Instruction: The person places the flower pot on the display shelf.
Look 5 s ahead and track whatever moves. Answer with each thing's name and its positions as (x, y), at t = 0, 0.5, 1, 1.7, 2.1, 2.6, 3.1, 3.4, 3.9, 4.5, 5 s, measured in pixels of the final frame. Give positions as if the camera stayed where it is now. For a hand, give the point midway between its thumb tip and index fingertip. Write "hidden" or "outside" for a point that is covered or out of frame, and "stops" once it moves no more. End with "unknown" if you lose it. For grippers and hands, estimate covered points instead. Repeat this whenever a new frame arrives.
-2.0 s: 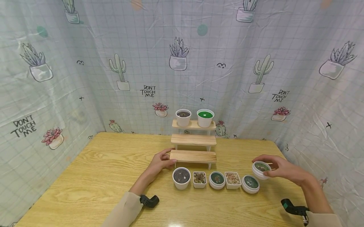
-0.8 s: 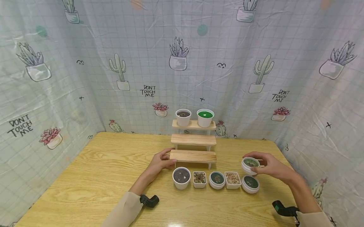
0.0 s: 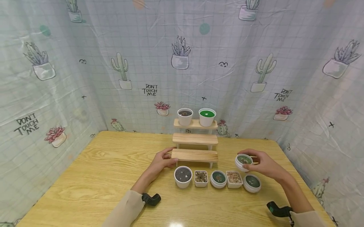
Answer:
round white pot with green filling: (244, 162) (232, 156) (219, 147) (202, 141) (197, 137) (191, 134) (185, 133) (183, 133) stops
right hand: (239, 160) (228, 155) (215, 146) (199, 139) (195, 136) (189, 132) (183, 131) (181, 132) stops

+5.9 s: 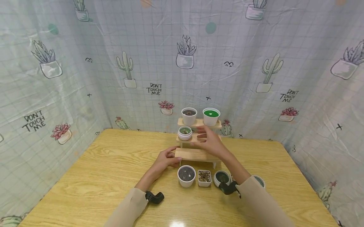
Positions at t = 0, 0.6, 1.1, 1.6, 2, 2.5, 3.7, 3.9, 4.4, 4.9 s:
round white pot with teal filling: (259, 182) (259, 182) (259, 182) (259, 182) (256, 184) (256, 184) (257, 177) (256, 176) (253, 172) (251, 169)
right hand: (192, 136) (217, 145) (236, 156) (247, 171) (254, 182) (255, 184) (256, 176) (255, 174) (252, 171) (249, 168)

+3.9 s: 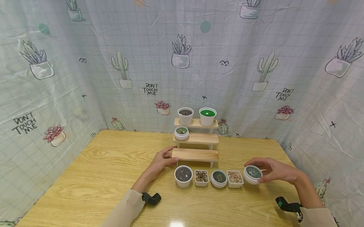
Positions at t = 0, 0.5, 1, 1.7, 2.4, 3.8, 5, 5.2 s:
round white pot with teal filling: (253, 175) (249, 171) (247, 168) (241, 164) (232, 154) (205, 136) (198, 134) (197, 134)
right hand: (251, 173) (248, 170) (246, 167) (238, 163) (229, 153) (205, 135) (198, 133) (198, 133)

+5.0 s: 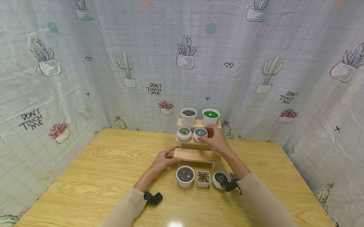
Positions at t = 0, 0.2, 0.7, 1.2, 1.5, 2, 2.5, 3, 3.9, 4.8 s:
square white pot with pinkish pebbles: (233, 177) (233, 177) (233, 177) (233, 177) (233, 177) (233, 177) (233, 177) (233, 177) (233, 177) (238, 182)
right hand: (200, 134) (200, 133) (200, 133) (200, 133) (203, 134) (211, 139) (222, 151) (227, 164) (232, 176) (233, 182)

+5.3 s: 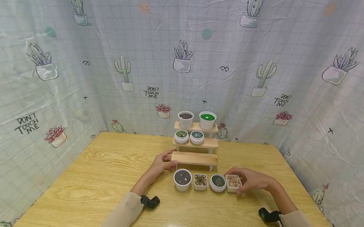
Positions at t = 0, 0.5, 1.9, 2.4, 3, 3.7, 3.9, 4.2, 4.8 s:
square white pot with pinkish pebbles: (233, 183) (234, 183) (235, 179) (235, 176) (235, 171) (232, 162) (229, 158) (226, 152) (223, 145)
right hand: (230, 185) (230, 185) (231, 180) (231, 177) (231, 171) (228, 161) (226, 157) (222, 151) (221, 143)

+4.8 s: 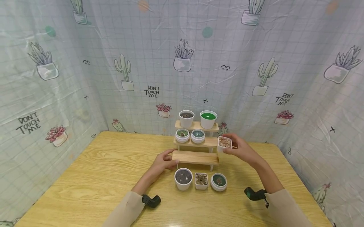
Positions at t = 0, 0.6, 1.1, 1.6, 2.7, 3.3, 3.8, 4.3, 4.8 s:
square white pot with pinkish pebbles: (225, 144) (222, 142) (220, 140) (218, 138) (215, 135) stops
right hand: (222, 143) (220, 140) (218, 139) (216, 136) (214, 134) stops

